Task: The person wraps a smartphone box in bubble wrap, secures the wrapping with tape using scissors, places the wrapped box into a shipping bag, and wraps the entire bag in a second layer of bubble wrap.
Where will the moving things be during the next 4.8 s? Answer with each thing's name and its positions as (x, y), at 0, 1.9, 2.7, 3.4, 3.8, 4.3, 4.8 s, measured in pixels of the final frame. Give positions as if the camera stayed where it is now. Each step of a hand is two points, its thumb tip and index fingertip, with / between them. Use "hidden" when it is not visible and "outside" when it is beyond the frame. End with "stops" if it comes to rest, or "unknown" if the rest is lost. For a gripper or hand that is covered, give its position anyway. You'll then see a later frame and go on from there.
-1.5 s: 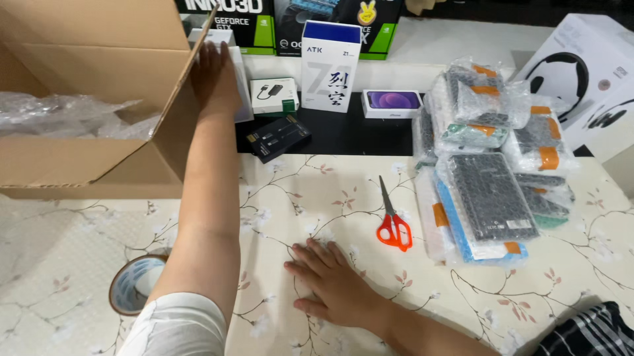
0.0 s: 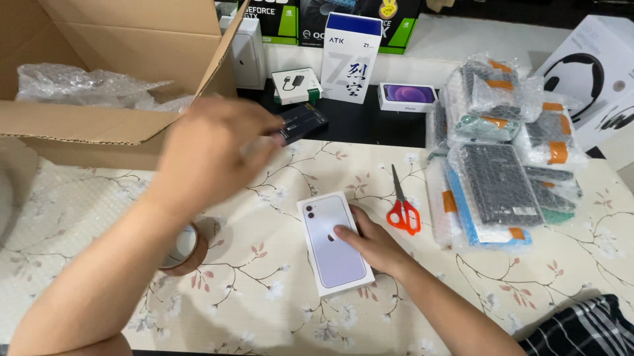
white iPhone box with lavender phone picture: (335, 242) (330, 252) (409, 179) (330, 213) (307, 247) (333, 240) (318, 234)
clear bubble wrap sheet: (84, 87) hidden (257, 207) (275, 237) (299, 250) (316, 251) (321, 250)
right hand: (333, 229)/(342, 207) (333, 232)/(341, 213) (432, 168)/(452, 155) (366, 198)/(364, 179) (332, 231)/(337, 202) (342, 225)/(351, 216) (436, 231)/(456, 220)

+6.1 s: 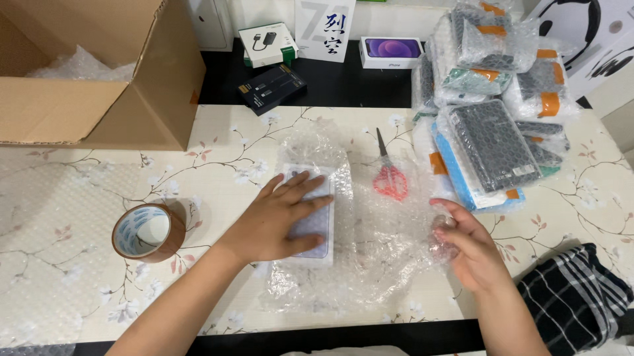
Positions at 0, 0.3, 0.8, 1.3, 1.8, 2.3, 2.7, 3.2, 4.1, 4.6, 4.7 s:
white iPhone box with lavender phone picture: (308, 216) (308, 216) (308, 216) (308, 216) (291, 215) (290, 214) (288, 216) (294, 218) stops
clear bubble wrap sheet: (352, 222) (351, 223) (339, 214) (327, 213) (333, 216) (332, 215) (337, 219) (340, 222) (344, 225) (317, 227) (329, 221)
left hand: (322, 243)/(331, 198) (319, 195)/(329, 148) (287, 137)/(274, 153) (279, 151)/(269, 121) (328, 236)/(325, 208) (329, 237)/(324, 213) (330, 237)/(324, 215) (329, 245)/(323, 221) (329, 245)/(329, 216) (318, 248)/(321, 215) (317, 248)/(328, 212)
right hand: (439, 232)/(433, 203) (428, 229)/(426, 194) (298, 283)/(288, 277) (310, 292)/(306, 293) (408, 210)/(419, 199) (392, 204)/(417, 177) (422, 180)/(427, 156) (413, 184)/(409, 182) (390, 194)/(401, 145) (319, 195)/(333, 140) (367, 190)/(388, 141)

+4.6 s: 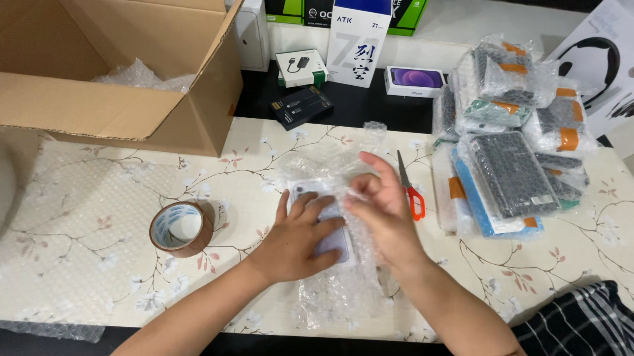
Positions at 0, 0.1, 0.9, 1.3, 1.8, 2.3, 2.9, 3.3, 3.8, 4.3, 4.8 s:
clear bubble wrap sheet: (337, 237) (348, 232) (338, 237) (322, 229) (321, 229) (322, 236) stops
left hand: (337, 256)/(342, 226) (337, 256)/(349, 223) (322, 211)/(304, 162) (273, 182)/(282, 178) (280, 192)/(262, 178) (281, 195)/(276, 185) (287, 209)/(293, 174) (284, 206)/(290, 170) (297, 197)/(317, 182) (295, 204)/(307, 178) (212, 228)/(189, 238)
right hand: (345, 205)/(361, 156) (389, 204)/(411, 161) (315, 221)/(305, 166) (277, 255)/(267, 240) (292, 329)/(269, 319) (306, 263)/(289, 242) (298, 265)/(305, 265) (296, 270)/(310, 269) (296, 269)/(310, 267) (293, 270)/(304, 266) (294, 281)/(281, 258)

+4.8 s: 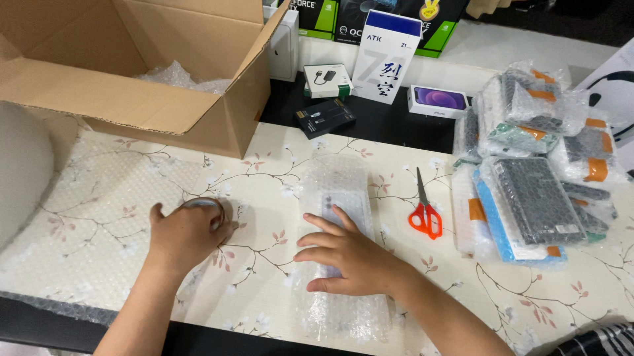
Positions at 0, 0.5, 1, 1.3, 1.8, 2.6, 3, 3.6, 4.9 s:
brown packing tape roll: (203, 218) (321, 195) (342, 197) (343, 200) (349, 222) (352, 214) (352, 228) (364, 237) (369, 230)
left hand: (231, 227)/(208, 234) (303, 223)/(310, 215) (334, 227)/(340, 224) (332, 227)/(339, 226) (330, 243)/(333, 240) (332, 228)/(341, 225) (330, 239)/(337, 240) (338, 256)/(338, 257) (373, 210)/(369, 205)
right hand: (309, 287)/(298, 263) (342, 226)/(353, 190) (364, 211)/(373, 198) (372, 206)/(373, 205) (392, 196)/(384, 202) (386, 197)/(376, 191) (389, 209)/(403, 183) (390, 210)/(401, 178) (411, 224)/(427, 229)

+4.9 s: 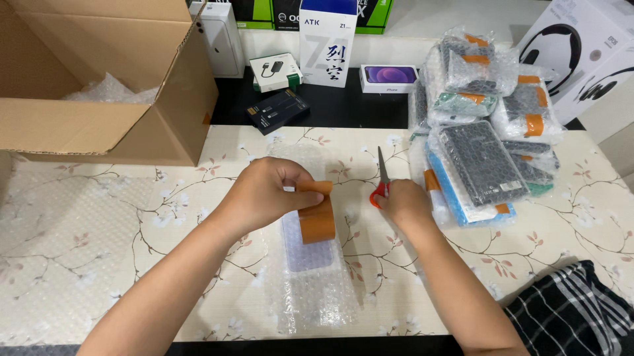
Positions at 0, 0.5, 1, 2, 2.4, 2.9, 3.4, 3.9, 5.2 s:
brown packing tape roll: (316, 220) (317, 222) (316, 222) (315, 227) (315, 227) (314, 226) (316, 226) (314, 212) (334, 161)
orange-handled scissors: (383, 182) (384, 163) (403, 195) (368, 197) (368, 199) (369, 200) (363, 195) (380, 183) (340, 212)
cut piece of brown tape: hidden hidden hidden hidden hidden hidden hidden (317, 179) (271, 186)
left hand: (318, 199)/(316, 194) (315, 187)/(322, 183) (319, 189)/(318, 194) (321, 188)/(320, 196) (321, 188)/(320, 195) (319, 186)/(319, 190) (316, 179)/(319, 178) (305, 181)/(317, 178) (256, 181)/(288, 161)
right hand: (374, 204)/(391, 206) (393, 198)/(396, 169) (432, 224)/(416, 191) (403, 217)/(382, 188) (402, 216)/(384, 191) (404, 210)/(393, 196) (396, 233)/(384, 185) (379, 206)/(394, 195) (346, 167)/(346, 177)

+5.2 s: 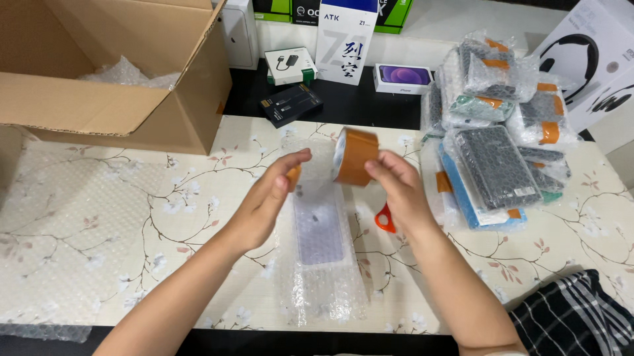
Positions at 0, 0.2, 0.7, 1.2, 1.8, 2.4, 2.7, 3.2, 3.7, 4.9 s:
clear bubble wrap sheet: (319, 232) (319, 232) (319, 232) (313, 229) (318, 231) (342, 229) (341, 230) (356, 223) (357, 225) (310, 237)
brown packing tape roll: (355, 156) (364, 139) (361, 144) (368, 143) stops
cut piece of brown tape: (293, 177) (248, 170) (259, 198) (246, 207) (251, 217) (318, 245) (336, 252) (354, 235) (353, 217) (237, 174)
left hand: (281, 171)/(309, 153) (233, 169)/(264, 161) (248, 190)/(275, 197) (236, 193)/(278, 219) (234, 208)/(297, 219) (312, 247)/(326, 222) (328, 255)/(334, 213) (348, 239)/(348, 217) (348, 218)/(347, 216) (222, 180)/(260, 167)
right hand: (364, 163)/(363, 173) (360, 153)/(361, 149) (356, 154)/(358, 149) (353, 159)/(355, 144) (300, 233)/(317, 207) (399, 198)/(382, 166) (399, 195)/(380, 160) (422, 187)/(401, 153) (403, 164)/(413, 162) (274, 203)/(277, 187)

